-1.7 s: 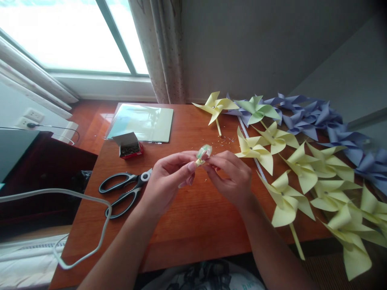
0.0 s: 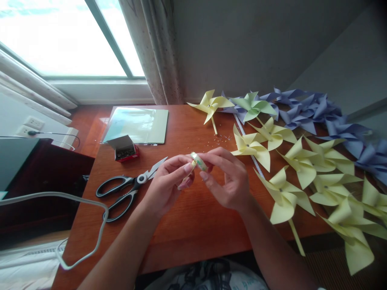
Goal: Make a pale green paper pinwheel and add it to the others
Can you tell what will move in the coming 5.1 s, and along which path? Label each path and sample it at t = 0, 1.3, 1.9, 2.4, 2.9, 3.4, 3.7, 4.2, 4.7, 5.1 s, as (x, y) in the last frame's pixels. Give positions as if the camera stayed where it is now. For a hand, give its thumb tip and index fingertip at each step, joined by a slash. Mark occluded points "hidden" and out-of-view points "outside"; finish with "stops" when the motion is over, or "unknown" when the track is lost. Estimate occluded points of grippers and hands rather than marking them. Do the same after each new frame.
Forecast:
rolled yellow paper stick: (192, 166) (189, 172) (193, 167) (192, 166) (190, 170) (191, 168) (193, 169) (191, 173) (197, 178) (195, 177)
left hand: (195, 165)/(193, 169) (196, 164)/(195, 167) (197, 166)/(197, 168) (196, 166)/(196, 168) (196, 173)/(200, 168) (199, 169)/(199, 168) (199, 171)/(199, 169) (198, 176)/(201, 172) (200, 178)/(208, 178) (199, 178)/(204, 178)
right hand: (203, 173)/(195, 158) (201, 169)/(196, 155) (196, 170)/(196, 160) (198, 171)/(195, 161) (204, 170)/(195, 157) (204, 167)/(198, 162) (203, 170)/(199, 165) (206, 163)/(200, 158) (206, 169)/(201, 170) (205, 171)/(201, 170)

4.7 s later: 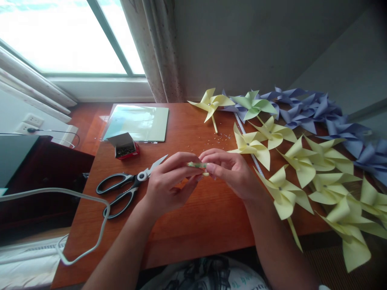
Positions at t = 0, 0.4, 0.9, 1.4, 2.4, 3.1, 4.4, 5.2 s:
rolled yellow paper stick: (197, 176) (195, 174) (197, 176) (195, 173) (196, 174) (196, 174) (197, 174) (188, 167)
left hand: (200, 176)/(208, 176) (199, 176)/(204, 176) (200, 177)/(204, 175) (199, 176)/(203, 173) (200, 176)/(204, 173) (201, 175)/(205, 174) (201, 174)/(204, 173) (197, 170)/(198, 167)
right hand: (206, 167)/(201, 168) (205, 168)/(202, 168) (208, 166)/(204, 168) (207, 166)/(206, 167) (208, 165)/(206, 167) (208, 166)/(205, 167) (208, 167)/(205, 166) (207, 162)/(199, 160)

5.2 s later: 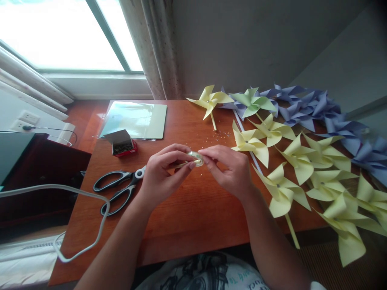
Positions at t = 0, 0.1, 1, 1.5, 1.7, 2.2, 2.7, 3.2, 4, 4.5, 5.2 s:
small roll of clear tape: (196, 158) (196, 159) (192, 163) (193, 166) (192, 164) (193, 161) (192, 157) stops
rolled yellow paper stick: (186, 164) (186, 165) (186, 165) (189, 164) (189, 161) (187, 159) (185, 156) (186, 154) (179, 157) stops
left hand: (195, 167)/(196, 164) (195, 167)/(196, 165) (196, 166)/(192, 165) (195, 165)/(192, 167) (193, 162)/(191, 164) (192, 161)/(189, 162) (191, 157)/(188, 159) (191, 156)/(190, 157) (188, 155)/(187, 153) (187, 155)/(190, 152) (187, 156)/(191, 154)
right hand: (205, 159)/(197, 157) (205, 158)/(199, 156) (202, 162)/(197, 162) (204, 162)/(199, 167) (206, 161)/(203, 166) (206, 157)/(202, 158) (202, 157)/(199, 157) (197, 159)/(192, 159) (196, 162)/(194, 165) stops

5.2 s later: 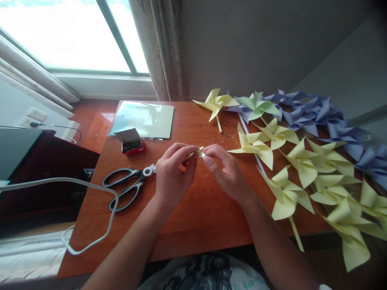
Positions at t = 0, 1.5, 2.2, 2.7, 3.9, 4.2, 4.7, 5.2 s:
small roll of clear tape: (203, 155) (202, 156) (201, 155) (203, 153) (206, 149) (206, 149) (210, 148) (210, 150)
rolled yellow paper stick: (191, 155) (191, 158) (196, 156) (199, 160) (202, 160) (201, 162) (203, 158) (199, 160)
left hand: (196, 155)/(200, 153) (201, 156)/(201, 158) (199, 153)/(196, 156) (202, 155)/(200, 160) (206, 155)/(204, 159) (208, 157)/(205, 162) (212, 164)/(205, 163) (206, 158)/(205, 160)
right hand: (204, 158)/(202, 162) (203, 161)/(203, 164) (202, 162)/(202, 167) (203, 160)/(203, 167) (207, 158)/(204, 159) (207, 158)/(205, 159) (209, 155)/(208, 161) (213, 156)/(211, 157)

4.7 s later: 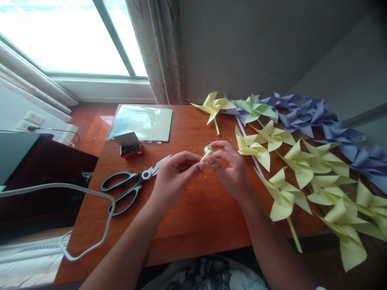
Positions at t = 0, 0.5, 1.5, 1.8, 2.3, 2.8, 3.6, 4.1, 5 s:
small roll of clear tape: (208, 151) (208, 153) (212, 159) (211, 158) (179, 154) (174, 186) (187, 181) (193, 180) (212, 189)
rolled yellow paper stick: (201, 161) (197, 162) (199, 169) (198, 171) (166, 172) (160, 206) (175, 197) (184, 197) (203, 210)
black and white scissors: (140, 180) (140, 180) (140, 180) (140, 180) (140, 180) (164, 185) (196, 192) (213, 202) (237, 178)
left hand: (210, 167)/(203, 166) (204, 160)/(203, 163) (213, 171)/(201, 166) (210, 172)/(201, 168) (176, 167)/(169, 162) (173, 203)/(163, 191) (187, 195)/(176, 184) (190, 189)/(186, 176) (208, 199)/(209, 185)
right hand: (207, 158)/(206, 163) (210, 159)/(209, 160) (205, 161)/(209, 160) (205, 160)/(206, 156) (182, 173)/(178, 169) unknown

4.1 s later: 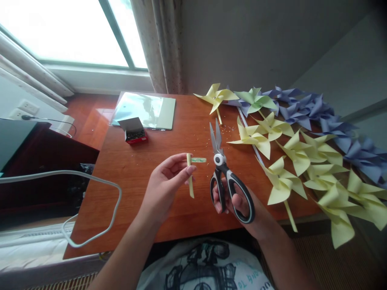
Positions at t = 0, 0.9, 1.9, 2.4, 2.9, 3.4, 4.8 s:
small roll of clear tape: (198, 160) (216, 171) (216, 171) (212, 171) (206, 173) (199, 168) (204, 154)
rolled yellow paper stick: (190, 176) (209, 187) (207, 186) (207, 187) (205, 184) (195, 181) (197, 167)
black and white scissors: (223, 170) (245, 151) (240, 150) (230, 146) (234, 145) (227, 174) (226, 177)
left hand: (197, 168)/(191, 157) (214, 177)/(214, 166) (208, 174)/(205, 172) (206, 172)/(203, 170) (204, 169)/(201, 167) (201, 169)/(196, 167) (203, 165)/(192, 153)
right hand: (234, 198)/(218, 194) (221, 171)/(221, 163) (215, 174)/(224, 164) (213, 169)/(221, 162) (220, 162)/(224, 160) (226, 201)/(216, 201) (227, 202)/(208, 210)

